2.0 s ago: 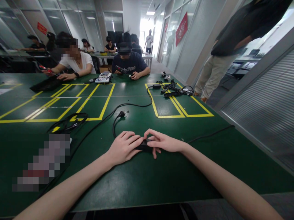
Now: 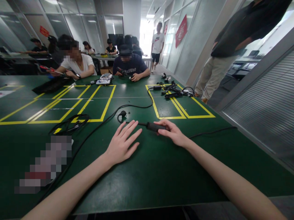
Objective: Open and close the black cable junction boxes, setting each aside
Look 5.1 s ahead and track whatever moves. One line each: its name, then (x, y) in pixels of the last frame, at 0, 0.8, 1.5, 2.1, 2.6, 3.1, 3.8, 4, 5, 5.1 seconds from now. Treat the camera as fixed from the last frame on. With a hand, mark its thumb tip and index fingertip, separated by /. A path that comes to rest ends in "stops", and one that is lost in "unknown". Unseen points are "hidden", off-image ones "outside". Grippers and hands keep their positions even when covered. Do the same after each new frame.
black cable junction box with cord: (156, 128) (195, 112) (194, 113) (195, 114) (196, 113) (179, 124) (144, 147) (144, 145) (141, 142) (141, 140)
left hand: (137, 143)/(143, 130) (136, 144)/(137, 144) (136, 144)/(137, 144) (136, 145)/(137, 145) (135, 145)/(137, 145) (136, 145)/(137, 146) (141, 155)/(144, 140) (140, 153)/(143, 136) (134, 141)/(135, 142) (134, 140)/(134, 141)
right hand: (157, 131)/(156, 127) (191, 113)/(195, 111) (192, 113)/(192, 111) (190, 114)/(197, 108) (191, 114)/(195, 110) unknown

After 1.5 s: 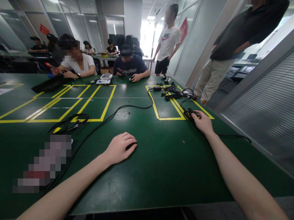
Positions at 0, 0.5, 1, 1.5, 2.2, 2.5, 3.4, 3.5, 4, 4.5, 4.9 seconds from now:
black cable junction box with cord: (194, 114) (195, 115) (196, 114) (179, 125) (144, 147) (144, 145) (141, 142) (141, 141) (141, 139) (144, 146) (142, 142)
left hand: (136, 144)/(137, 144) (136, 145)/(137, 145) (136, 145)/(137, 146) (136, 145)/(137, 146) (141, 156)/(144, 140) (140, 153)/(144, 137) (135, 141)/(135, 142) (134, 141)/(134, 141) (134, 140)/(135, 140) (137, 151)/(136, 147) (133, 141)/(135, 141)

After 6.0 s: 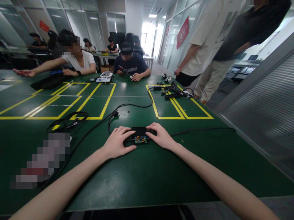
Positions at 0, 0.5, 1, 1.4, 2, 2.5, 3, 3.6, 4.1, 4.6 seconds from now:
black cable junction box with cord: (141, 140) (141, 140) (140, 140) (141, 140) (140, 140) (141, 140) (141, 143) (142, 145) stops
left hand: (134, 145)/(135, 132) (133, 145)/(136, 134) (133, 145)/(134, 135) (133, 145)/(135, 132) (132, 144)/(132, 138) (135, 144)/(139, 136) (135, 147)/(140, 136) (135, 148)/(138, 142) (141, 153)/(137, 146) (141, 152)/(138, 145)
right hand: (146, 133)/(144, 129) (146, 135)/(143, 129) (146, 134)/(143, 130) (146, 131)/(144, 130) (148, 141)/(142, 132) (147, 144)/(141, 137) (147, 147)/(138, 138) (143, 150)/(139, 141) (141, 153)/(140, 144) (141, 153)/(140, 144)

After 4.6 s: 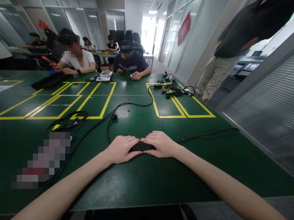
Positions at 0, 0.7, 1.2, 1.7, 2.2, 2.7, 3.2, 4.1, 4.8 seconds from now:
black cable junction box with cord: (142, 146) (139, 146) (140, 145) (140, 143) (142, 144) (142, 145) (144, 148) (197, 104) (193, 113)
left hand: (142, 152)/(139, 145) (141, 148)/(133, 148) (140, 150)/(134, 145) (139, 146)/(136, 143) (136, 147)/(142, 139) (134, 147)/(139, 140) (140, 151)/(140, 144) (138, 149)/(142, 145) (137, 149)/(140, 147)
right hand: (142, 152)/(141, 144) (145, 150)/(138, 142) (143, 151)/(136, 140) (142, 147)/(137, 139) (143, 141)/(147, 141) (142, 152)/(140, 144) (142, 158)/(145, 147) (192, 106)/(200, 109) (188, 114)/(193, 114)

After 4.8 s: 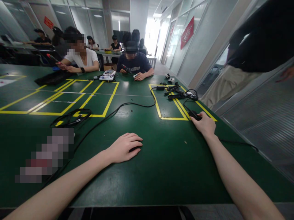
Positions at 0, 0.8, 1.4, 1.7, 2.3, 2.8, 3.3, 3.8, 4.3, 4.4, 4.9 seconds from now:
black cable junction box with cord: (195, 116) (195, 117) (197, 116) (196, 116) (146, 145) (143, 150) (144, 143) (143, 143) (142, 143) (142, 141) (142, 140)
left hand: (140, 149)/(142, 147) (139, 149)/(142, 148) (139, 149)/(143, 148) (139, 149)/(143, 147) (141, 151)/(145, 141) (140, 154)/(141, 144) (140, 151)/(140, 138) (141, 145)/(141, 138) (136, 140)/(137, 139) stops
right hand: (190, 117)/(195, 117) (197, 113)/(203, 111) (194, 115)/(200, 111) (191, 117)/(194, 115) (146, 150)/(141, 141) (143, 154)/(139, 147) (144, 148)/(141, 141) (143, 148)/(140, 140) (145, 148)/(142, 139) (145, 146)/(143, 139) (145, 144)/(143, 137)

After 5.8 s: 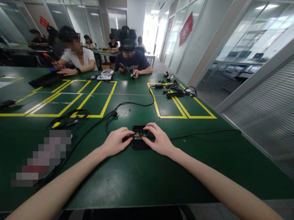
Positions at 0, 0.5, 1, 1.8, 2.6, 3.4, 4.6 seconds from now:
black cable junction box with cord: (139, 137) (141, 136) (142, 144) (142, 143) (142, 139) stops
left hand: (131, 137)/(134, 136) (130, 135)/(133, 135) (130, 142)/(131, 144) (131, 142)/(133, 143) (131, 138)/(135, 139) (134, 141)/(135, 131) (134, 145)/(137, 127)
right hand: (145, 137)/(143, 131) (152, 137)/(153, 138) (153, 143)/(153, 144) (152, 142)/(150, 142) (149, 142)/(151, 141) (150, 132)/(148, 130) (147, 134)/(146, 129)

